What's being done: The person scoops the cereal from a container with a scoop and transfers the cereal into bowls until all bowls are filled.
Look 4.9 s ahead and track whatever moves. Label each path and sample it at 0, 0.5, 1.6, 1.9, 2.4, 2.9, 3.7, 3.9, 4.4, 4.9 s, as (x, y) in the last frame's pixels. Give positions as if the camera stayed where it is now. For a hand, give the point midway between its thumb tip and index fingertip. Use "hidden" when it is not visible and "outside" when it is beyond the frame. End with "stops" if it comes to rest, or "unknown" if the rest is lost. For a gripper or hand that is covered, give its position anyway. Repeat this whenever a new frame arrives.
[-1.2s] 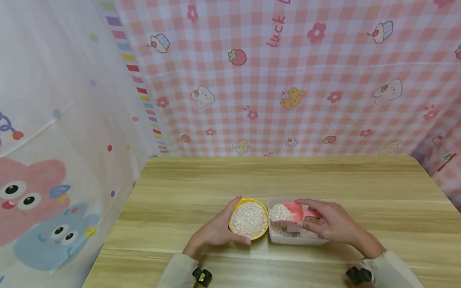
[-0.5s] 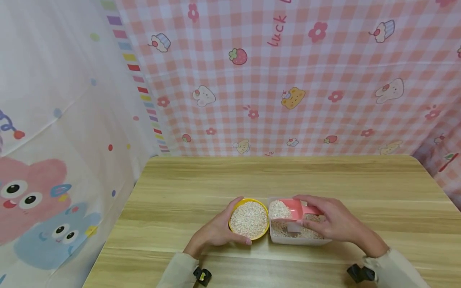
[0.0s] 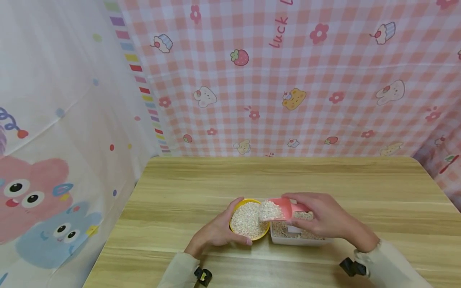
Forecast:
pink plastic scoop: (281, 210) (277, 210) (272, 214) (268, 215) (266, 215) (263, 211) (258, 207) (256, 206) (256, 200) (262, 198)
right hand: (282, 206) (277, 207) (270, 211) (267, 212) (264, 213) (260, 208) (252, 205) (252, 203) (256, 198) (261, 196)

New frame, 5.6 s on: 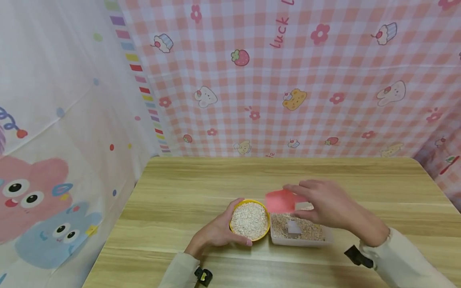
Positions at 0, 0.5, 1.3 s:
pink plastic scoop: (283, 202) (294, 213) (291, 220)
right hand: (284, 200) (296, 210) (290, 217)

